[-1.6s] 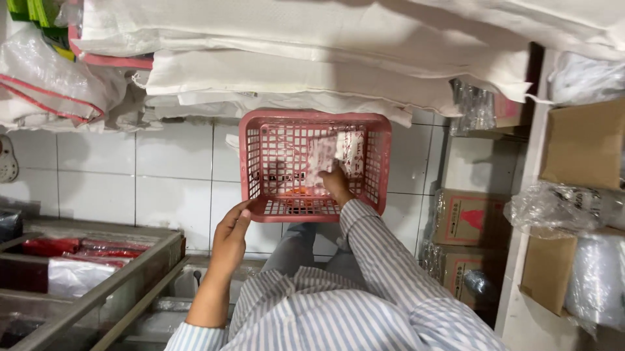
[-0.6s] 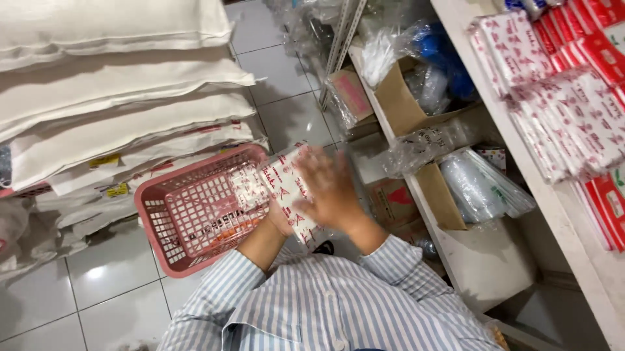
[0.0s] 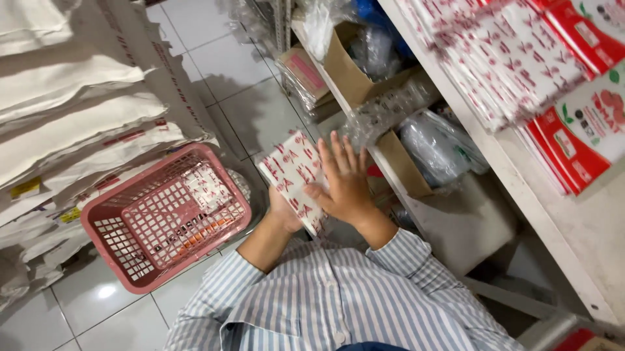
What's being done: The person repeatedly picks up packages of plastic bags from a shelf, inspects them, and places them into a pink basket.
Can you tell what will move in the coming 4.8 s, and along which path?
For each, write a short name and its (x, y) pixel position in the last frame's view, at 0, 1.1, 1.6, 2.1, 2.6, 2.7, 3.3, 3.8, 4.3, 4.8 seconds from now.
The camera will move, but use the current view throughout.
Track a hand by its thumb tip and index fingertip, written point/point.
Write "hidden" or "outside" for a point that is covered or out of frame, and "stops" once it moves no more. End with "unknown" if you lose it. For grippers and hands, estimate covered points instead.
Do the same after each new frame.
white plastic bag pack with red print: (296, 181) (406, 119) (461, 48) (451, 17) outside outside outside stops
white plastic bag pack with red print: (207, 187) (207, 187) (207, 187) (207, 187) (207, 187) (207, 187) (207, 187) (207, 187) (226, 159) (222, 159)
left hand: (285, 160)/(314, 150) (450, 61)/(444, 1) outside outside outside outside (285, 98)/(279, 75) (149, 167)/(145, 148) (79, 273)/(83, 256) (74, 284)/(82, 269)
right hand: (303, 186)/(323, 138) (507, 90)/(453, 53) outside outside outside outside (345, 81)/(339, 66) (233, 146)/(222, 136) (226, 176)/(235, 159) (224, 175)/(230, 148)

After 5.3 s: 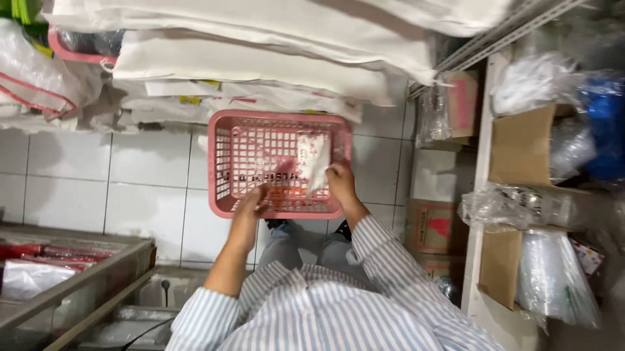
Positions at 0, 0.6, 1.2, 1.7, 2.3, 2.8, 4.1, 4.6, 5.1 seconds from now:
white plastic bag pack with red print: (313, 161) (392, 247) (455, 267) (540, 240) outside outside outside stops
left hand: (254, 190)/(267, 184) (360, 226)/(425, 229) (440, 253)/(504, 278) (567, 250)/(563, 203) outside outside (594, 194)/(610, 153) (417, 199)/(415, 157) (246, 182)/(244, 150)
right hand: (328, 169)/(326, 171) (333, 293)/(353, 240) (391, 294)/(431, 244) (566, 276)/(553, 214) outside outside (611, 236)/outside (470, 205)/(482, 185) (320, 159)/(316, 144)

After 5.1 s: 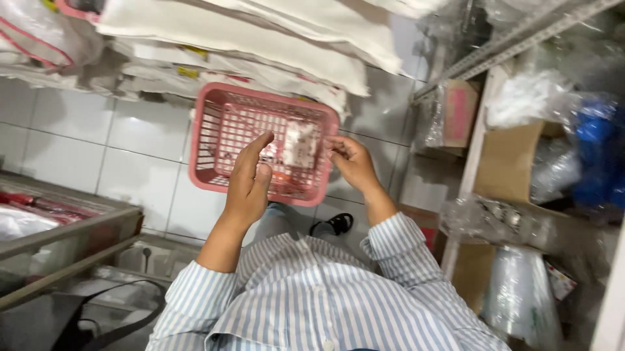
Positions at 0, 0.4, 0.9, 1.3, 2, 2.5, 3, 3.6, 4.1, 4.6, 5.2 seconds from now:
white plastic bag pack with red print: (300, 144) (297, 136) (296, 130) (264, 141) (360, 174) (425, 200) outside outside outside outside outside
left hand: (269, 160)/(267, 132) (183, 161)/(180, 139) (169, 153)/(174, 138) (206, 128)/(221, 123) (359, 156)/(408, 175) (420, 169)/(455, 190) (553, 318)/(577, 276) outside outside outside outside
right hand: (332, 152)/(329, 138) (295, 142)/(302, 135) (299, 136)/(307, 133) (282, 147)/(280, 141) (291, 233)/(308, 182) (391, 242)/(446, 198) outside outside outside outside outside

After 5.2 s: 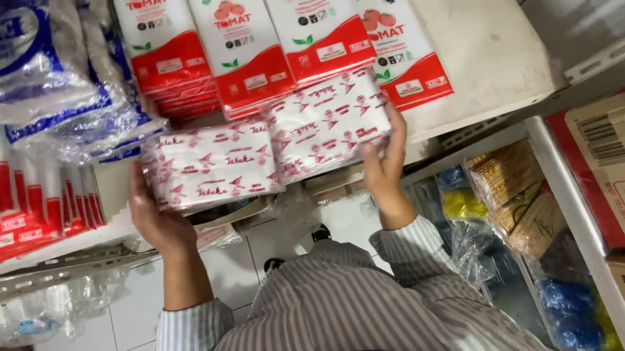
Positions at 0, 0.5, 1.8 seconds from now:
white plastic bag pack with red print: (212, 164) (234, 163) hidden
left hand: (134, 196)/(135, 159) (289, 192)/(260, 163) outside
right hand: (368, 141)/(387, 103) (396, 178)/(439, 140) outside

